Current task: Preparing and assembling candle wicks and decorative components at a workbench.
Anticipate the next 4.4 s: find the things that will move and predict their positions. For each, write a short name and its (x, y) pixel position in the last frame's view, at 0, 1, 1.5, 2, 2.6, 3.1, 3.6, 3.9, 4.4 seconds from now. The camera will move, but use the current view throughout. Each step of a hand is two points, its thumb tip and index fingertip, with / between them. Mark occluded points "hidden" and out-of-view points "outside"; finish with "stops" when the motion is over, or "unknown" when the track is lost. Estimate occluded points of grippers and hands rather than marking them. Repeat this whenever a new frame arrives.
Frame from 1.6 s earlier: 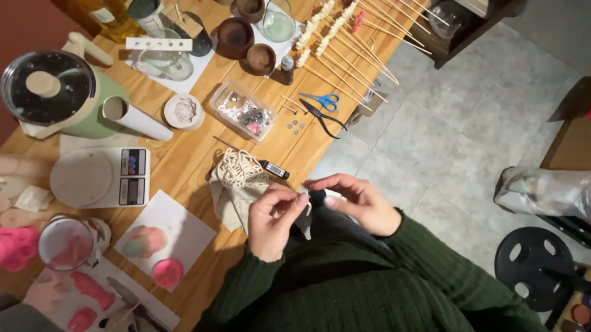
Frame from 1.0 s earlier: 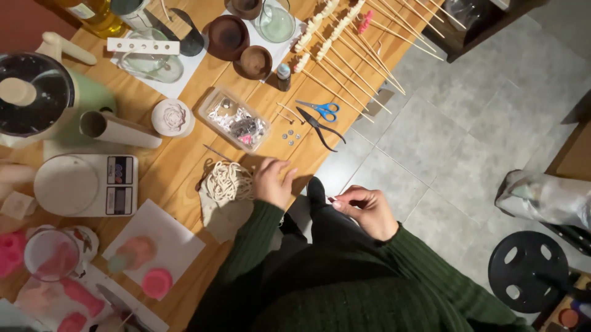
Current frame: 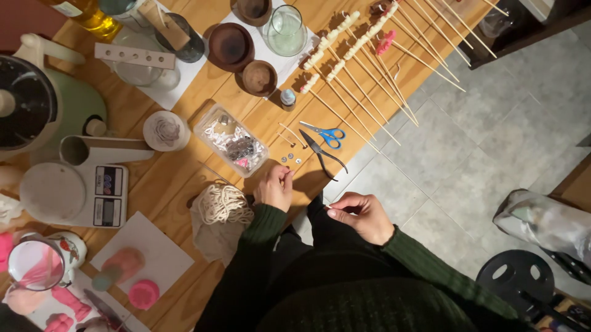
short white wick piece: (329, 207) (264, 279) (237, 300) outside outside outside outside outside outside
small metal wick tab: (288, 170) (270, 251) (244, 276) (225, 300) outside outside outside outside outside
thin metal needle: hidden hidden (226, 260) (234, 253) outside outside outside outside outside
left hand: (294, 175)/(286, 174) (262, 284)/(256, 267) (226, 301)/(221, 288) outside/(205, 325) outside outside outside outside outside
right hand: (328, 216)/(330, 210) (262, 283)/(267, 278) (267, 293)/(268, 282) (239, 244)/(245, 238) outside outside outside outside outside

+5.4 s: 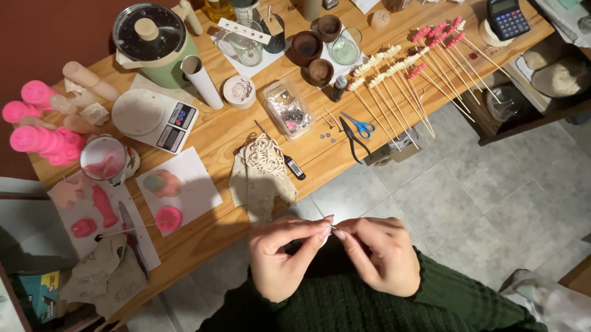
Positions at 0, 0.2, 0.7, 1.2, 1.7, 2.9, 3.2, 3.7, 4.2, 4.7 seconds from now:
short white wick piece: (326, 236) (324, 240) (322, 250) (323, 241) (325, 238) (326, 229) (326, 230) (327, 238) (326, 239) (332, 239)
left hand: (324, 237)/(326, 228) (321, 232)/(321, 223) (322, 237)/(324, 224) (320, 233)/(322, 225) (320, 234)/(320, 221) (320, 233)/(324, 224) (321, 235)/(324, 223) (320, 235)/(319, 225) (322, 236)/(316, 239) (328, 233)/(325, 218)
right hand: (340, 236)/(341, 237) (340, 234)/(340, 234) (339, 232)/(340, 237) (339, 235)/(337, 232) (345, 235)/(344, 235) (341, 234)/(340, 235) (341, 235)/(340, 233) (339, 236)/(339, 236) (338, 238)/(338, 234) (352, 231)/(350, 234)

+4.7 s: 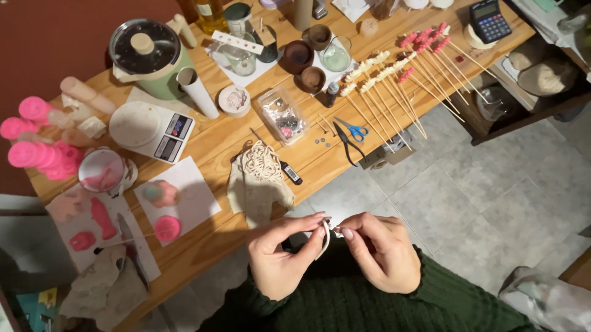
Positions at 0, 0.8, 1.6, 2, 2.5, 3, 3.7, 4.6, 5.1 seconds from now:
short white wick piece: (326, 241) (346, 235) (339, 237) (331, 235) (330, 235) (331, 232) (333, 238) (333, 235) (330, 239)
small metal wick tab: (326, 220) (345, 224) (339, 227) (328, 223) (330, 225) stops
thin metal needle: (336, 228) (350, 231) (345, 232) (344, 232) (339, 234) (339, 232) (339, 232) (339, 232) (343, 236)
left hand: (322, 235)/(319, 221) (342, 234)/(340, 231) (336, 235)/(333, 236) (325, 234)/(322, 229) (326, 233)/(322, 234) (330, 232)/(327, 232) (328, 239)/(324, 234) (331, 237)/(327, 238) (326, 239)/(322, 235)
right hand: (346, 232)/(344, 235) (354, 237)/(353, 233) (347, 238)/(349, 236) (359, 236)/(353, 233) (345, 239)/(343, 241) (342, 238)/(341, 239) (342, 237)/(343, 240) (340, 239)/(340, 241) (351, 239)/(345, 236)

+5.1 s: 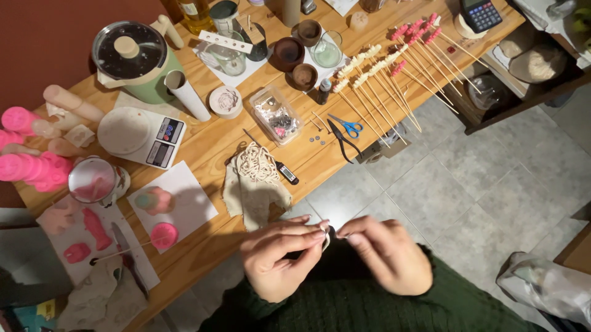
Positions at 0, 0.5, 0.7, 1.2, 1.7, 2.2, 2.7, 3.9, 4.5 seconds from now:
short white wick piece: (327, 240) (337, 277) (337, 276) (334, 276) (342, 246) (341, 243) (337, 241) (332, 213) (333, 213)
small metal wick tab: (327, 229) (339, 266) (339, 266) (340, 265) (343, 263) (343, 265) (339, 260) (337, 246) (336, 242)
left hand: (324, 240)/(319, 237) (331, 276)/(332, 270) (332, 278)/(332, 271) (332, 276)/(337, 266) (336, 289)/(345, 268) (345, 284)/(347, 262) (341, 277)/(344, 259) (340, 260)/(340, 247) (335, 252)/(336, 243)
right hand: (349, 238)/(342, 236) (349, 262)/(338, 260) (347, 266)/(343, 264) (346, 242)/(342, 246) (350, 214)/(348, 216) (347, 210)/(346, 211) (355, 221)/(340, 215) (337, 220)/(332, 232) (341, 227)/(334, 237)

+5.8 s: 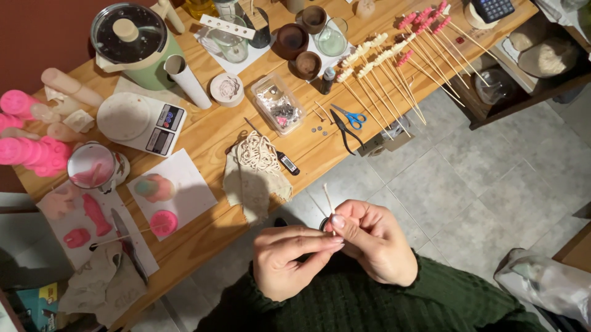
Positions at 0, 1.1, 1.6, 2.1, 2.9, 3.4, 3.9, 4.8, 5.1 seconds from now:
short white wick piece: (331, 208) (223, 196) (260, 188) (276, 198) (348, 251) (351, 253) (344, 250) (341, 248) (318, 230)
small metal wick tab: (335, 238) (229, 218) (261, 210) (278, 222) (336, 290) (338, 291) (338, 289) (336, 284) (317, 263)
black needle-nose pliers: (344, 129) (344, 129) (346, 128) (350, 122) (389, 263) (383, 271) (383, 272) (384, 270) (377, 253)
left hand: (335, 245)/(337, 238) (231, 224)/(225, 221) (260, 216)/(257, 208) (277, 227)/(275, 222) (339, 297)/(327, 293) (334, 303)/(332, 295) (333, 298)/(330, 293) (337, 286)/(324, 286) (317, 266)/(308, 262)
right hand: (337, 221)/(331, 231) (320, 140)/(320, 136) (346, 141)/(362, 129) (350, 127)/(356, 133) (392, 270)/(374, 244) (398, 274)/(376, 252) (391, 274)/(382, 258) (395, 264)/(395, 253) (383, 261)/(374, 241)

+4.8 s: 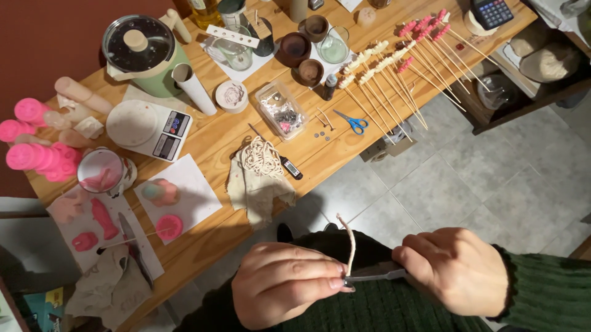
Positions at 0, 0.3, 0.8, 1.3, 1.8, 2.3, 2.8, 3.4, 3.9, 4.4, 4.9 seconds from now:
short white wick piece: (352, 245) (328, 229) (320, 174) (322, 121) (320, 113) (320, 113) (320, 113) (320, 113) hidden hidden hidden
small metal wick tab: (347, 281) (328, 262) (322, 189) (330, 132) (328, 120) (328, 120) (328, 120) (328, 120) hidden hidden hidden
black needle-nose pliers: (392, 271) (385, 254) (398, 194) (380, 147) (359, 119) (350, 121) (350, 124) (328, 119) (328, 119) (328, 119) hidden
tangled bundle of white wick cord: (261, 157) (261, 157) (261, 157) (261, 157) (261, 157) (261, 157) (261, 157) (268, 161) (267, 172) (252, 172) (244, 148)
left hand: (348, 284)/(336, 282) (327, 266)/(319, 261) (317, 185)/(317, 183) (327, 129)/(327, 132) (331, 152)/(331, 143) (300, 191)/(302, 188) (287, 192)/(279, 198) (271, 168)/(268, 152) (267, 181)/(255, 168) (264, 190)/(254, 163) (230, 141)/(231, 135)
right hand: (404, 265)/(403, 253) (391, 263)/(382, 243) (396, 205)/(384, 202) (377, 158)/(382, 151) (360, 135)/(366, 122) (351, 134)/(355, 122) (354, 131)/(354, 126) (328, 142)/(326, 140) (269, 171)/(255, 139) (278, 138)/(274, 139) (289, 115)/(255, 127)

